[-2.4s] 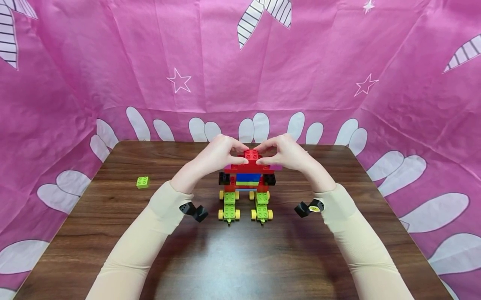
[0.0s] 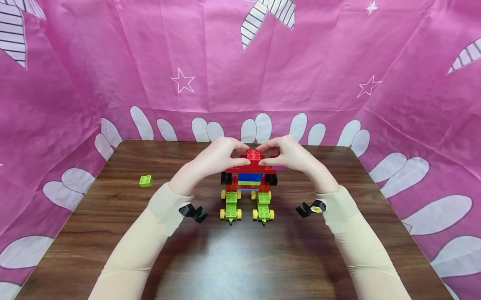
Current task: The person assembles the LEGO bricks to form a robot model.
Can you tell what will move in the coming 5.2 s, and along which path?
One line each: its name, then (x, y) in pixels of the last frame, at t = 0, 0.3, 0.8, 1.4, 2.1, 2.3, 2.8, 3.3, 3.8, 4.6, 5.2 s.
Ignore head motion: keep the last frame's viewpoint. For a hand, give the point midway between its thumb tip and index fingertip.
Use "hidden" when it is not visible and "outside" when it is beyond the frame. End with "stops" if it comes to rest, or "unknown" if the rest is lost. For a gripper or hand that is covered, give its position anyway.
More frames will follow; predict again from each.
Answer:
small lime green square brick: (146, 181) (146, 181) (146, 181) (146, 181) (146, 181) (146, 181) (145, 180) (147, 178) (159, 158) (201, 122) (240, 131)
left hand: (254, 156) (244, 149) (200, 140) (162, 161) (150, 176) (148, 177) (146, 180) (148, 178) (160, 159) (205, 121) (244, 133)
right hand: (263, 159) (264, 156) (263, 158) (263, 157) (263, 157) (263, 157) (263, 157) (263, 157) (263, 157) (264, 153) (264, 140)

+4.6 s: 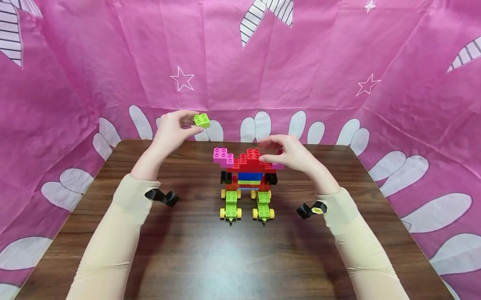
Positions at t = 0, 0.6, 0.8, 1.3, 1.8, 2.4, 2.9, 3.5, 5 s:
small lime green square brick: (201, 121) (240, 132) (248, 135) (253, 139) (254, 142) (254, 145) (255, 146) stops
left hand: (204, 120) (244, 132) (251, 135) (257, 139) (258, 141) (257, 143) (258, 145) (258, 147) unknown
right hand: (263, 152) (264, 139) (263, 139) (263, 140) (263, 143) (263, 145) (263, 147) (262, 149) (261, 151)

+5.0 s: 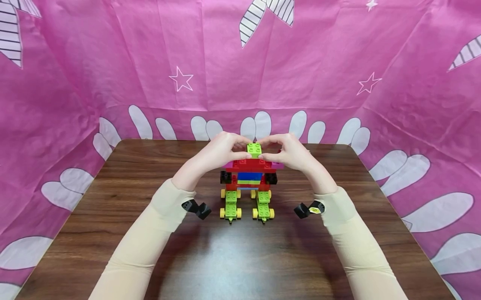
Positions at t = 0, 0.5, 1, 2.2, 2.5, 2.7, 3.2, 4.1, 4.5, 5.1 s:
right hand: (261, 152) (261, 153) (261, 153) (265, 149) (276, 142) (287, 135) (303, 137) (303, 153) stops

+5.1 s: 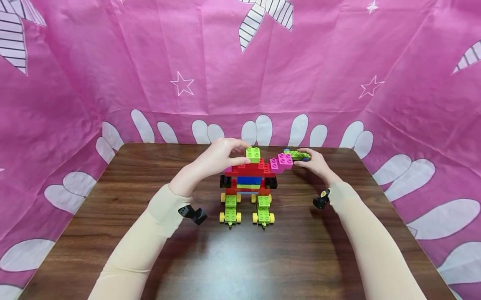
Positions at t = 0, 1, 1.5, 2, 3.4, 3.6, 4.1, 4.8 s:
right hand: (302, 156) (305, 156) (306, 158) (307, 159) (304, 162) (303, 163) (303, 164) (304, 169)

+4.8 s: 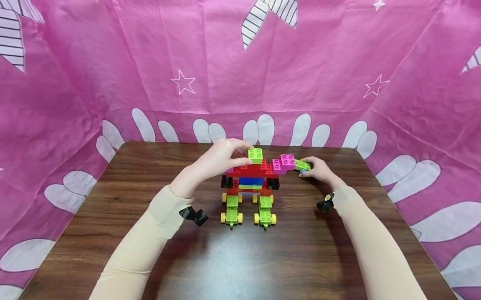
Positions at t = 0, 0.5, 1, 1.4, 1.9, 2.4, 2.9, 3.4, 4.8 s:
lime green car base with blue wheels: (299, 165) (300, 163) (300, 152) (299, 136) (288, 125) (270, 127) (258, 138) (256, 145) (258, 150)
left hand: (257, 155) (258, 156) (258, 155) (257, 154) (247, 131) (246, 123) (251, 130) (252, 141) (254, 147)
right hand: (307, 169) (307, 167) (308, 157) (308, 141) (298, 130) (281, 131) (268, 143) (266, 149) (267, 154)

